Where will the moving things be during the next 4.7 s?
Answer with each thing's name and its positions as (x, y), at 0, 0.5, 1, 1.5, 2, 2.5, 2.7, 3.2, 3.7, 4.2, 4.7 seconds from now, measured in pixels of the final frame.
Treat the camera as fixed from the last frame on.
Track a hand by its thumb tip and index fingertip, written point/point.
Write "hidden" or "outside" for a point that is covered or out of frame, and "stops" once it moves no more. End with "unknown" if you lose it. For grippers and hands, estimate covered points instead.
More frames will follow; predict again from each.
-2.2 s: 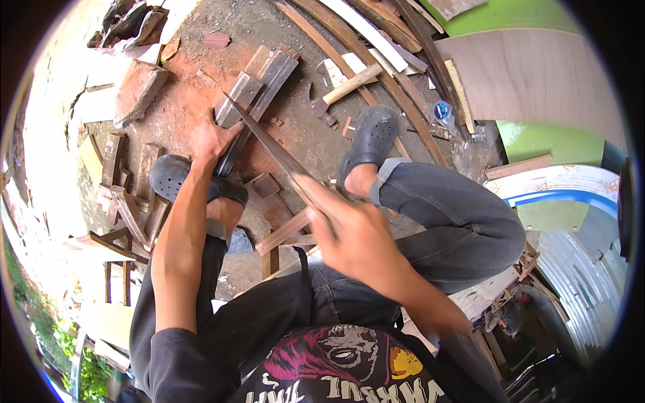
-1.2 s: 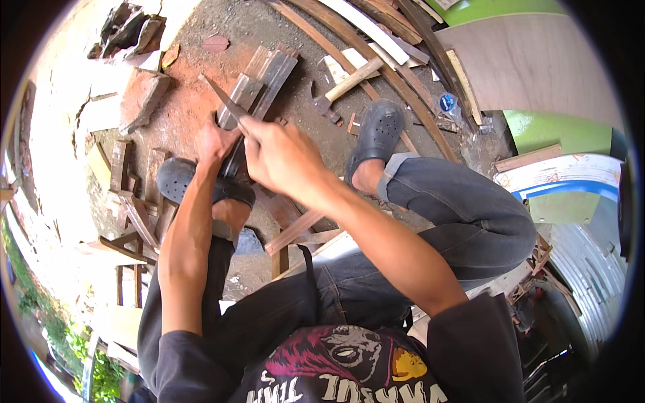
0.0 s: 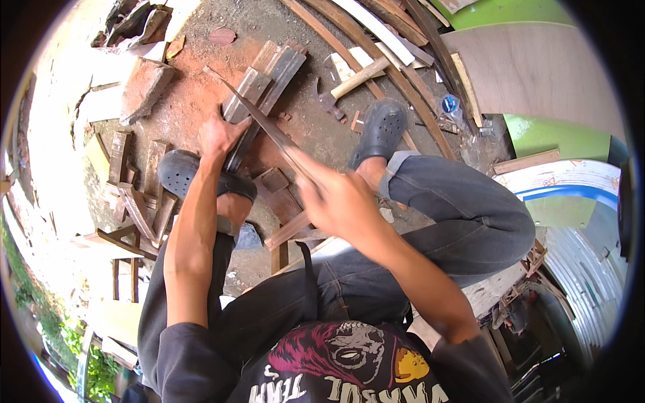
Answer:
hand saw with wooden handle: (277, 137) (324, 176) (329, 183) (428, 157) (384, 178) (397, 188) (372, 185) (378, 176) (317, 175) (274, 132) (289, 151)
short dark notched wood piece: (244, 98) (246, 97) (247, 95) (241, 99) (240, 153) (240, 153) (240, 153) (262, 117) (250, 115) (250, 108) (248, 107)
left hand: (253, 119)/(221, 106) (253, 118)/(221, 106) (256, 118)/(224, 107) (253, 106)/(212, 92) (192, 89)/(222, 87) (165, 107)/(184, 103) (203, 103)/(197, 99) (245, 86)/(229, 77) (255, 110)/(220, 98) (259, 109)/(222, 100) (250, 112)/(216, 103)
right hand: (305, 175)/(295, 154) (337, 202)/(328, 170) (363, 191)/(360, 171) (468, 211)/(467, 181) (465, 230)/(445, 199) (464, 240)/(446, 208) (421, 231)/(414, 198) (405, 219)/(404, 191) (348, 217)/(346, 185) (301, 174)/(295, 144) (305, 185)/(300, 163)

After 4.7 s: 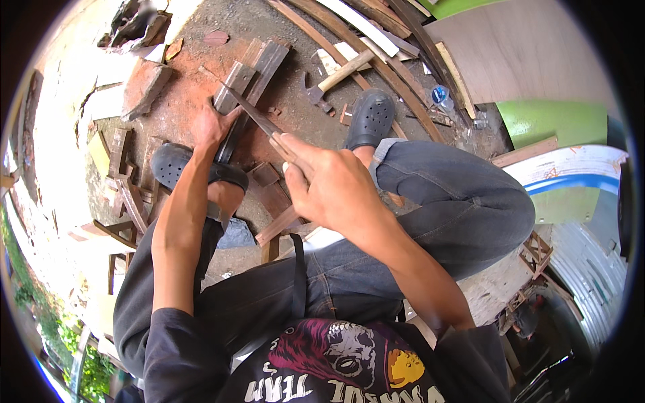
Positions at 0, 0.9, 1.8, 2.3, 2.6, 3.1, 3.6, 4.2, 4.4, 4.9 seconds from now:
hand saw with wooden handle: (265, 125) (242, 93) (248, 105) (397, 183) (401, 194) (389, 146) (350, 142) (320, 157) (316, 164) (310, 155)
short dark notched wood piece: (232, 91) (236, 84) (232, 89) (224, 100) (230, 95) (186, 138) (242, 139) (244, 163) (248, 158) (251, 152)
left hand: (242, 106)/(211, 99) (247, 104)/(215, 96) (246, 104)/(215, 95) (220, 69)/(213, 78) (243, 93)/(218, 80) (222, 76)/(184, 65) (272, 109)/(239, 108) (251, 102)/(226, 90) (237, 97)/(235, 90) (240, 98)/(235, 84)
right hand: (281, 157)/(278, 138) (266, 126)/(264, 104) (273, 142)/(272, 128) (429, 238)/(434, 209) (434, 253)/(439, 221) (443, 222)/(441, 183) (408, 205)/(408, 166) (374, 210)/(376, 175) (367, 218)/(367, 185) (345, 205)/(349, 176)

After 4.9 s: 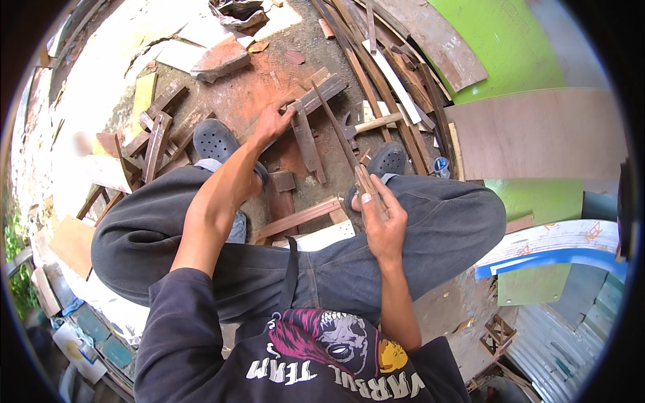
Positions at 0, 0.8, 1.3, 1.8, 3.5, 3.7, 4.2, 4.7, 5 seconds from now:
hand saw with wooden handle: (350, 155) (349, 163) (336, 166) (332, 160) (317, 160) (319, 165) (314, 157) (318, 170) (315, 164)
left hand: (294, 109)/(292, 99) (292, 113)/(287, 100) (293, 114)/(288, 100) (289, 112)/(286, 102) stops
right hand: (366, 197)/(370, 182) (366, 210)/(372, 191) (354, 208)/(359, 187) (352, 199)/(357, 178) (328, 200)/(333, 177) (329, 200)/(335, 176) (324, 192)/(330, 169) (326, 214)/(333, 187) (325, 202)/(331, 178)

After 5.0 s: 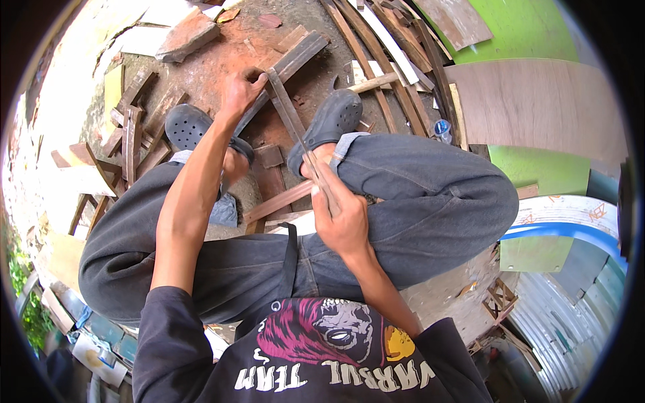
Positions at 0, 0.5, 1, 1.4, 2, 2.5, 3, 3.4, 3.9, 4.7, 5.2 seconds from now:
hand saw with wooden handle: (300, 143) (292, 104) (288, 106) (287, 97) (300, 136) (303, 116) (354, 132) (344, 125) (301, 121) (301, 136) (291, 132)
short dark notched wood piece: (286, 107) (287, 102) (285, 104) (286, 103) (285, 107) (286, 107) (289, 102) (283, 93) (282, 100) (276, 101) (275, 103)
left hand: (266, 75)/(262, 74) (270, 73)/(266, 73) (269, 75)/(265, 75) (271, 76)/(268, 75) (266, 78)/(263, 75) (273, 79)/(265, 74) (287, 78)/(269, 63) (281, 68)/(268, 55) (264, 74)/(258, 66) (250, 75)/(247, 72) (248, 77)/(245, 75)
right hand: (316, 187)/(321, 158) (308, 146)/(312, 121) (305, 144)/(308, 120) (305, 134)/(306, 113) (320, 174)/(322, 149) (332, 157)/(336, 135) (379, 207)/(387, 179) (375, 198)/(381, 171) (333, 173)/(338, 145) (323, 181)/(325, 151) (308, 170)/(309, 142)

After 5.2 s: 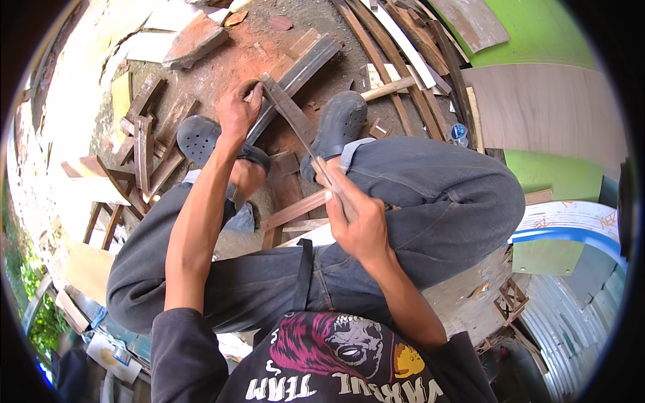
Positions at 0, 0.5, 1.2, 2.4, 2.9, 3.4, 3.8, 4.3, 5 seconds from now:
hand saw with wooden handle: (308, 149) (311, 147) (273, 79) (302, 128) (302, 127) (311, 141) (285, 106) (301, 122) (305, 123)
left hand: (261, 85)/(258, 82) (266, 85)/(263, 81) (273, 78)/(270, 75) (268, 87)/(265, 83) (267, 86)/(265, 83) (266, 87)/(263, 84) (268, 86)/(264, 83) (268, 85)/(264, 82) (270, 79)/(266, 76)
right hand: (327, 189)/(327, 159) (333, 189)/(334, 161) (295, 108)/(297, 89) (330, 169)/(334, 142) (332, 168)/(333, 140) (335, 179)/(337, 150) (312, 143)/(315, 116) (330, 165)/(333, 139) (330, 153)/(333, 128)

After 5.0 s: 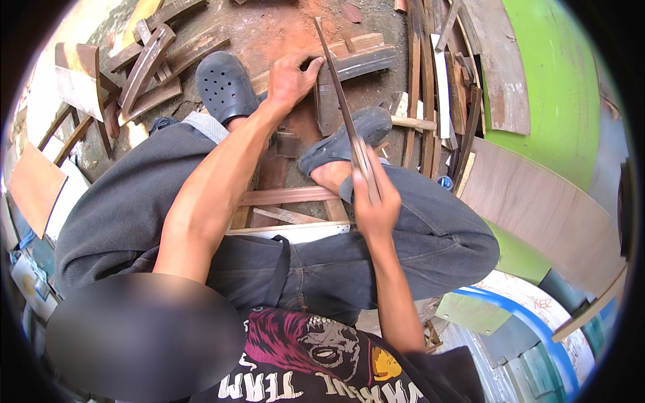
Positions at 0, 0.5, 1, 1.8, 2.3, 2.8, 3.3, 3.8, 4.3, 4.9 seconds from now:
hand saw with wooden handle: (349, 123) (344, 117) (342, 98) (350, 137) (356, 153) (357, 156) (354, 131) (352, 131) (355, 147) (350, 117)
right hand: (360, 163)/(371, 140) (351, 156)/(363, 132) (351, 140)/(363, 117) (356, 182)/(369, 157) (362, 200)/(373, 174) (360, 197)/(374, 171) (361, 185)/(374, 157) (358, 177)/(371, 150) (362, 194)/(372, 164) (360, 171)/(367, 142)

